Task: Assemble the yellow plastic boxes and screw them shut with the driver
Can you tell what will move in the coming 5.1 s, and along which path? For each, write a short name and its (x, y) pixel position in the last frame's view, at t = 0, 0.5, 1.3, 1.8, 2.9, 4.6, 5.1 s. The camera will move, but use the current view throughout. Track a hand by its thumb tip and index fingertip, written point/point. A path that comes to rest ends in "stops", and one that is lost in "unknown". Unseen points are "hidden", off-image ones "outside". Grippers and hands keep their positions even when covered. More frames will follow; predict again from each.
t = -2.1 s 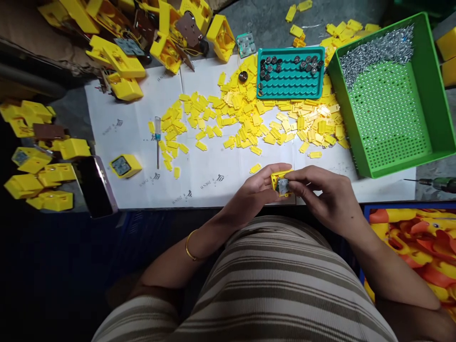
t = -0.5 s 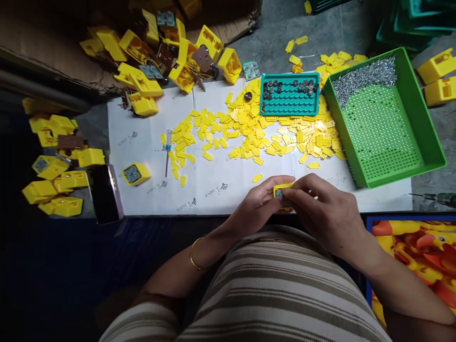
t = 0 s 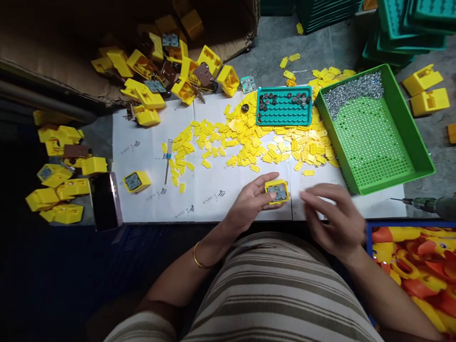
yellow plastic box: (276, 192) (307, 183) (334, 191) (334, 190) (333, 191) (337, 191) (327, 184)
small grey-green circuit board: (278, 192) (308, 184) (334, 191) (335, 190) (334, 191) (338, 191) (327, 184)
grey electric screwdriver: (436, 205) outside outside outside outside hidden outside
left hand: (281, 194)/(279, 176) (310, 185)/(311, 174) (345, 191)/(335, 184) (345, 190)/(336, 184) (343, 190)/(335, 184) (349, 194)/(347, 193) (329, 179)/(332, 173)
right hand: (305, 210)/(296, 198) outside outside outside outside unknown

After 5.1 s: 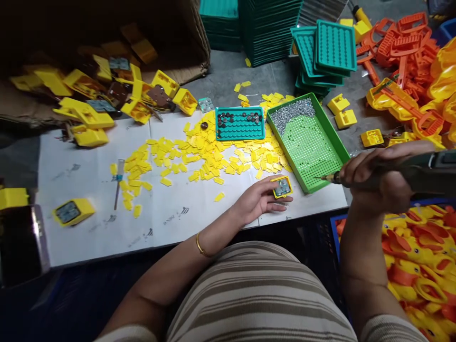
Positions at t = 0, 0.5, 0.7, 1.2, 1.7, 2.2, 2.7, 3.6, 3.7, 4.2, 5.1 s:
yellow plastic box: (281, 187) (262, 183) (264, 189) (254, 194) (256, 194) (253, 201) (251, 200) (241, 194) (238, 175) (233, 172) (229, 166)
small grey-green circuit board: (281, 187) (263, 185) (264, 192) (254, 194) (257, 196) (253, 201) (252, 202) hidden hidden hidden hidden
grey electric screwdriver: (403, 173) (371, 178) stops
left hand: (280, 183)/(286, 177) (253, 177)/(264, 170) (252, 183)/(263, 174) (240, 183)/(257, 183) (243, 185)/(254, 182) (245, 191)/(257, 193) (248, 199)/(255, 190) (238, 185)/(246, 182) (236, 173)/(243, 164) (231, 167)/(239, 158) (225, 162)/(233, 155)
right hand: (386, 177)/(388, 161) (318, 210)/(322, 196) (274, 208)/(279, 181) (264, 203)/(263, 187) (262, 205)/(261, 184) (263, 211)/(258, 196) (253, 210)/(254, 194) (255, 184)/(239, 177) (262, 134)/(254, 129) (250, 128)/(243, 124) (240, 128)/(237, 125)

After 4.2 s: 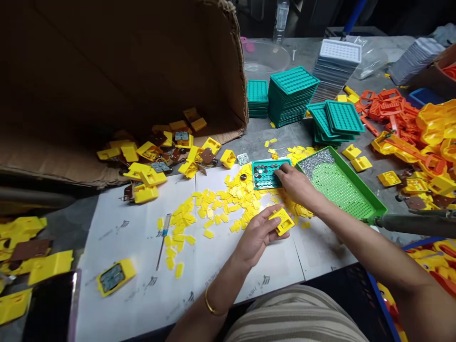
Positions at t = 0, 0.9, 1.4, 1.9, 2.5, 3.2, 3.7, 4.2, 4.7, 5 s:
yellow plastic box: (282, 221) (275, 215) (264, 207) (260, 205) (265, 206) (262, 204) (262, 205) (268, 210) (266, 208) (271, 210)
silver button battery: hidden hidden (275, 178) (273, 188) (269, 203) (266, 201) (269, 203) (272, 205) (269, 202) (273, 205)
silver button battery: hidden hidden hidden hidden hidden (272, 204) (273, 209) (273, 215) (283, 224) (288, 230)
left hand: (283, 218)/(283, 206) (274, 212)/(275, 203) (261, 203)/(262, 199) (265, 205)/(254, 200) (266, 205)/(259, 199) (263, 204)/(258, 198) (266, 206)/(260, 199) (269, 209)/(266, 202) (266, 207)/(263, 200) (271, 212)/(265, 202)
right hand: (286, 177)/(277, 173) (276, 177)/(272, 174) (273, 180)/(272, 179) (268, 203)/(267, 205) (275, 185)/(272, 184) (271, 207)/(271, 200) (268, 205)/(267, 205) (274, 204)/(270, 197) (277, 218)/(269, 212) (277, 220)/(279, 208)

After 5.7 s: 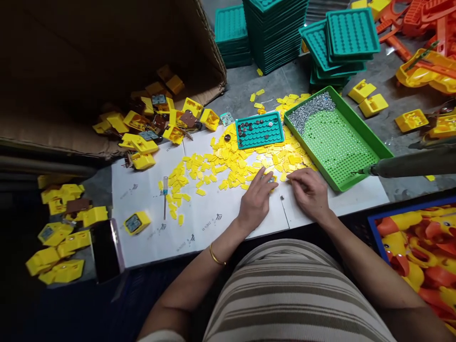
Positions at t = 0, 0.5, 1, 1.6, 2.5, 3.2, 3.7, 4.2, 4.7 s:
yellow plastic box: (271, 181) (260, 182) (255, 184) (245, 195) (243, 201) (252, 208) (249, 204) (254, 207) (242, 209)
silver button battery: hidden hidden (265, 183) (265, 183) (265, 183) (265, 183) (265, 189) (255, 202) (244, 205)
silver button battery: (282, 198) hidden hidden hidden (278, 197) (256, 204) (253, 200) hidden hidden
left hand: (265, 191)/(277, 185) (258, 191)/(267, 183) (261, 192)/(253, 179) (245, 197)/(244, 187) (241, 199)/(243, 191) (251, 208)/(253, 197) (246, 204)/(249, 194) (254, 205)/(256, 195) (239, 209)/(242, 199)
right hand: (294, 179)/(286, 179) (303, 213)/(304, 204) (285, 199)/(286, 199) (287, 192)/(282, 186) (279, 199)/(276, 198) (265, 196)/(260, 192) (265, 194)/(263, 190) (258, 204)/(257, 203) (250, 193)/(248, 192)

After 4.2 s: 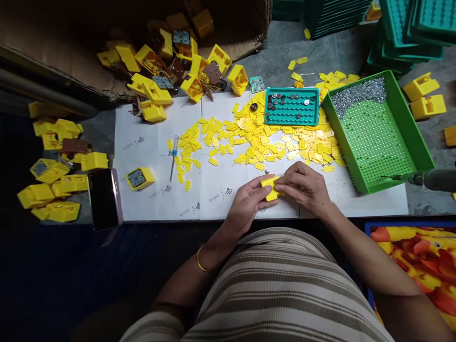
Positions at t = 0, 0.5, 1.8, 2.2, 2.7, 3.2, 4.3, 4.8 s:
yellow plastic box: (271, 188) (257, 188) (273, 192) (269, 175) (274, 179) (275, 188) (290, 185) (288, 189)
silver button battery: (276, 183) (260, 185) hidden (271, 170) (274, 173) (277, 183) hidden hidden
silver button battery: (267, 171) (265, 171) hidden (273, 173) (277, 176) (280, 186) hidden hidden
left hand: (273, 187)/(274, 176) (256, 187)/(258, 178) (274, 189)/(275, 180) (264, 174)/(269, 169) (270, 178)/(275, 173) (275, 189)/(275, 180) (289, 189)/(287, 173) (289, 184)/(286, 177)
right hand: (278, 186)/(277, 185) (268, 173)/(265, 172) (273, 192)/(273, 183) (283, 184)/(280, 180) (280, 191)/(279, 187) (283, 193)/(283, 190) (294, 184)/(292, 186) (301, 185)/(296, 181)

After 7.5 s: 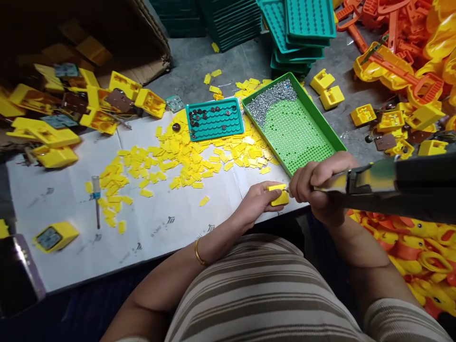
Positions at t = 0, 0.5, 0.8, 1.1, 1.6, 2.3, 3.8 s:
yellow plastic box: (279, 196) (278, 197) (273, 200) (274, 203) (274, 206) (272, 208) (258, 196)
grey electric screwdriver: (388, 185) (388, 184) (388, 184) (387, 194) (385, 211) (406, 227) (405, 189)
small yellow battery cover: (278, 188) (277, 189) (272, 190) (274, 194) (278, 200) (275, 203) (256, 190)
left hand: (287, 191)/(283, 188) (288, 193)/(282, 195) (285, 192)/(282, 197) (285, 198)/(280, 202) (284, 194)/(282, 203) (281, 197)/(279, 201) (261, 194)/(262, 186)

